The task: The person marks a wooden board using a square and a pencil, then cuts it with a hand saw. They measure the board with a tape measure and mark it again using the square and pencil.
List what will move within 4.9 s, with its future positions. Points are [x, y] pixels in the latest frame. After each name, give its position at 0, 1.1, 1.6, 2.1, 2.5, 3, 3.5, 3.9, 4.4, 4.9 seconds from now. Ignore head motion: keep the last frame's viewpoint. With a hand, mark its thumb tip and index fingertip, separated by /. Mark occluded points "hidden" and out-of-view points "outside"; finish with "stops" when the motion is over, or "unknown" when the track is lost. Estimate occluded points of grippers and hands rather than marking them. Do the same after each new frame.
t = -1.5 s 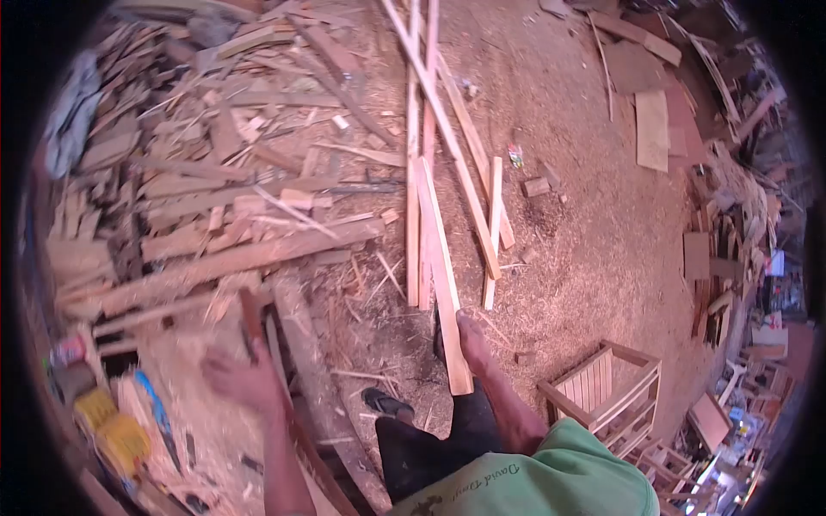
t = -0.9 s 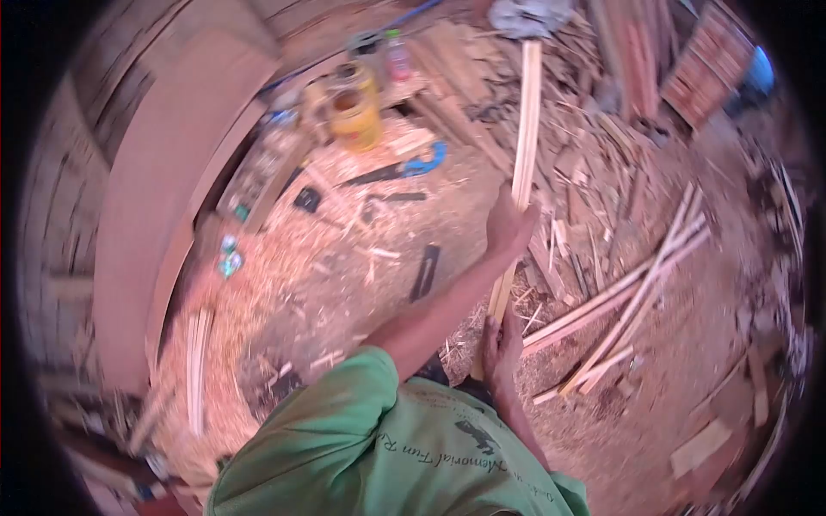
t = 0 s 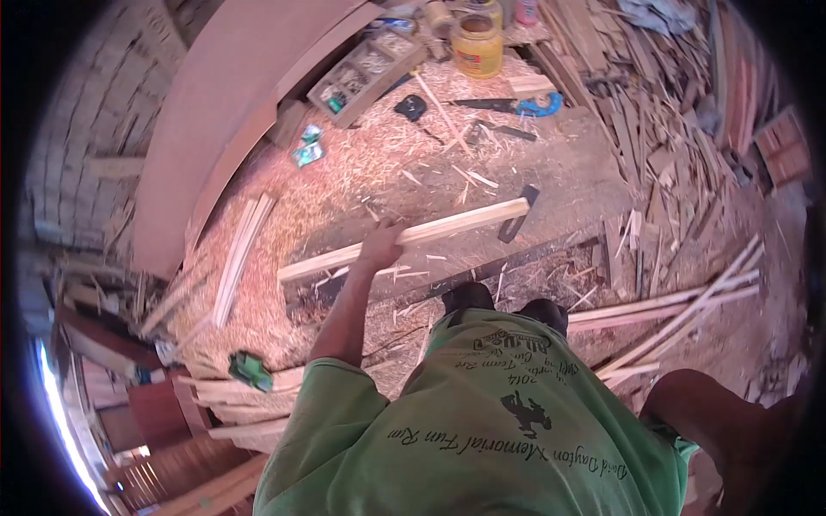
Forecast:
long pale wooden boards: [407, 237] [389, 228] [389, 228] [389, 228] [389, 228] [389, 228] [389, 228] [389, 228] [385, 228] [395, 245]
metal try square: [503, 130] [503, 130] [503, 130] [503, 130] [503, 130] [503, 130] [503, 130] [503, 136] [375, 319] [436, 327]
yellow pencil: hidden hidden hidden hidden [640, 200] [610, 104] [529, 111] [527, 113] [487, 176] [507, 200]
dark slotted bevel gauge: [519, 214] [519, 214] [519, 214] [519, 214] [525, 212] [515, 184] [448, 87] stops
left hand: [400, 250]/[408, 226] [369, 294]/[366, 267] [319, 269]/[299, 248] [505, 226]/[500, 208] [530, 229]/[513, 213] [519, 196]/[508, 188] [455, 96]/[450, 97] [488, 141]/[469, 133] [393, 325]/[396, 328] [423, 337]/[419, 339]

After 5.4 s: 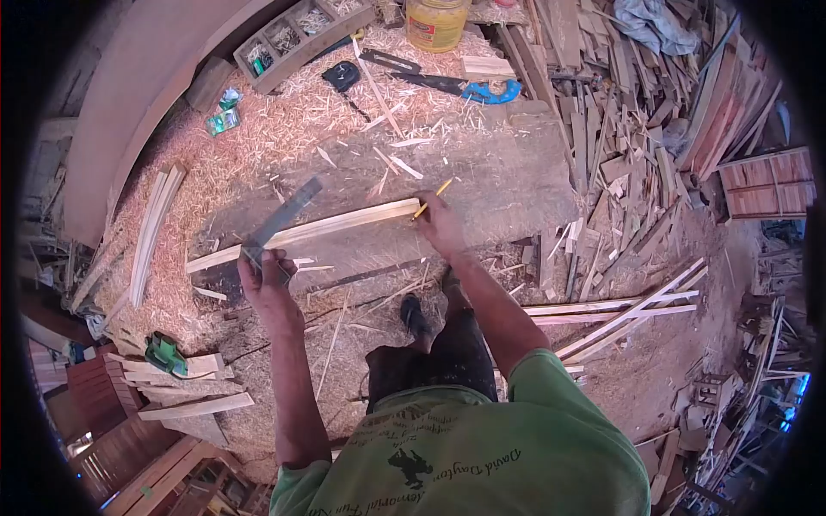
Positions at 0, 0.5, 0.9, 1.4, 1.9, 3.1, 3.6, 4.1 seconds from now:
long pale wooden boards: [303, 232] [308, 231] [317, 230] stops
metal try square: [276, 222] [385, 197] [388, 196] [385, 195] stops
left hand: [266, 253]/[259, 239] [405, 241]/[409, 217] [409, 233]/[410, 212] stops

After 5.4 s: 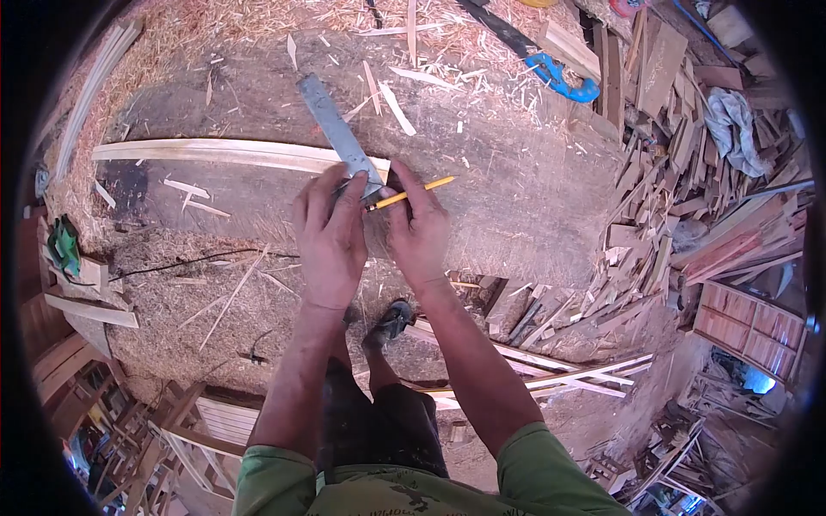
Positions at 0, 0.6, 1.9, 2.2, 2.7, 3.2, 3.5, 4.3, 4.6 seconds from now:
long pale wooden boards: [240, 151] [244, 152] [245, 153] [238, 151] [224, 147] [220, 144] [219, 146] [217, 148] [225, 149]
yellow pencil: [412, 192] [413, 192] [412, 194] [420, 191] [459, 214] [407, 187] [420, 202] [403, 187] [428, 207]
right hand: [391, 192]/[397, 162] [389, 192]/[398, 162] [390, 192]/[397, 161] [400, 187]/[405, 158] [447, 207]/[442, 193] [404, 195]/[398, 169] [420, 211]/[407, 180] [402, 203]/[391, 170] [430, 225]/[418, 190]

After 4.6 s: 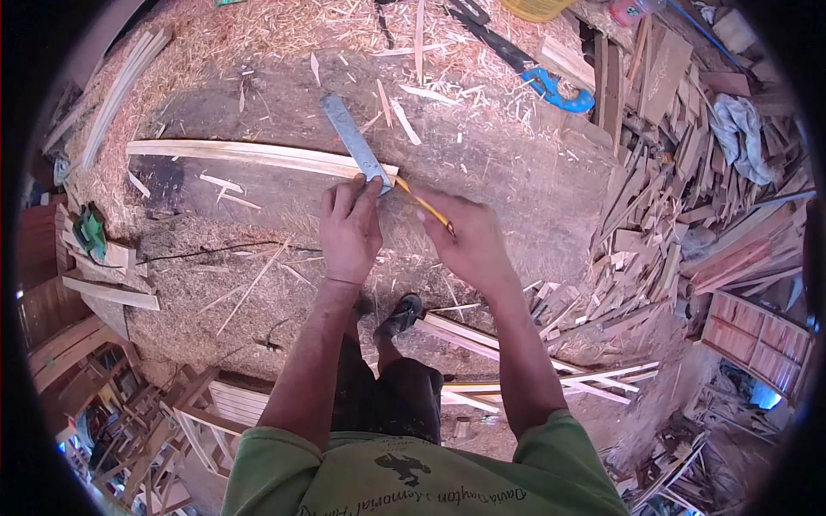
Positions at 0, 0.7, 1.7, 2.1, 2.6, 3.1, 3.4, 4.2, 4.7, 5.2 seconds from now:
long pale wooden boards: [262, 154] [257, 153] [255, 161] [258, 168] [259, 171] [254, 167] [249, 160] [260, 154] [263, 134] [251, 137]
metal try square: [356, 143] [337, 138] [362, 186] [369, 187] [371, 185] [369, 188] [368, 190] [292, 17] stops
yellow pencil: [425, 205] [418, 148] [453, 178] [429, 244] [404, 313] [392, 207] [380, 171] hidden hidden hidden
left hand: [368, 208]/[378, 178] [318, 188]/[331, 156] [355, 141]/[362, 125] [360, 149]/[368, 127] [363, 148]/[370, 126] [361, 150]/[370, 132] [361, 148]/[369, 129] [322, 73]/[324, 61] [350, 145]/[358, 112] [348, 151]/[344, 121]
right hand: [426, 220]/[418, 192] [398, 195]/[403, 162] [409, 190]/[417, 184] [437, 319]/[445, 306] [403, 319]/[410, 306] [390, 234]/[404, 211] [386, 213]/[388, 181] unknown

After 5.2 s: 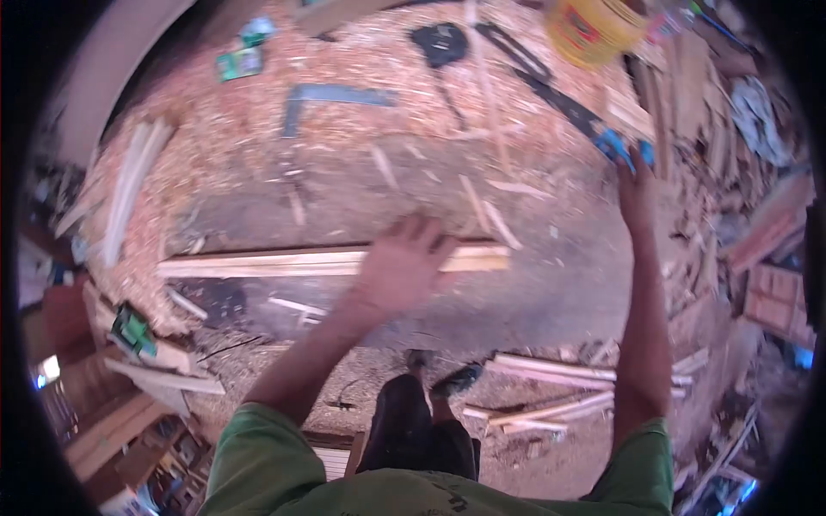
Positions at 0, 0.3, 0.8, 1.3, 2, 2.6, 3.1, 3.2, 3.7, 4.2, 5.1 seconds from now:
long pale wooden boards: [329, 262] [302, 257] [257, 270] [248, 293] [249, 306] [247, 304] [247, 304] [247, 305] [245, 305] stops
hand saw with blue handle: [583, 120] [585, 120] [648, 281] [531, 395] [423, 375] [421, 374] [404, 348] [398, 342] [397, 343] [396, 343] [425, 378]
left hand: [455, 274]/[445, 241] [452, 268]/[440, 230] [354, 317]/[347, 278] [323, 319]/[310, 289] [348, 299]/[328, 280] stops
right hand: [619, 158]/[629, 142] [621, 152]/[626, 131] [679, 371]/[677, 362] [553, 469]/[565, 437] [464, 433]/[464, 405] [469, 429]/[464, 403] [451, 405]/[445, 379] [447, 401]/[442, 375] [445, 403]/[440, 379] [443, 401]/[441, 376] [462, 431]/[462, 410]

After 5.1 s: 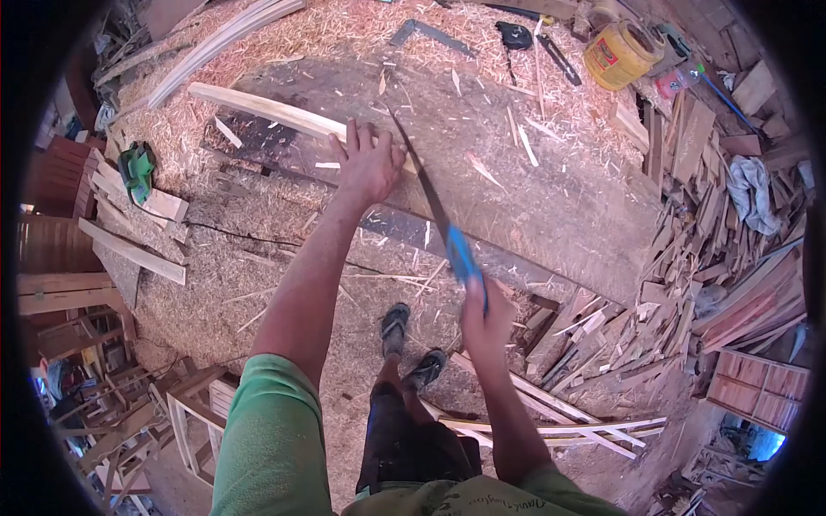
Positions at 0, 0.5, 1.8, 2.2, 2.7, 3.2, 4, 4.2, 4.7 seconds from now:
long pale wooden boards: [302, 120] [302, 119] [263, 122] [269, 123] [268, 124] [269, 124] stops
hand saw with blue handle: [444, 226] [441, 224] [363, 192] [362, 187] [367, 215] [353, 167] [375, 241] [352, 159] [353, 154]
left hand: [400, 148]/[385, 137] [401, 149]/[386, 138] [329, 140]/[313, 124] [325, 118]/[274, 143] [322, 126]/[271, 144] stops
right hand: [469, 287]/[472, 269] [464, 284]/[467, 266] [379, 249]/[386, 234] [373, 246]/[384, 228] [386, 279]/[391, 263] [370, 222]/[376, 210] [390, 305]/[396, 290] [365, 222]/[374, 209] [368, 214]/[378, 200]

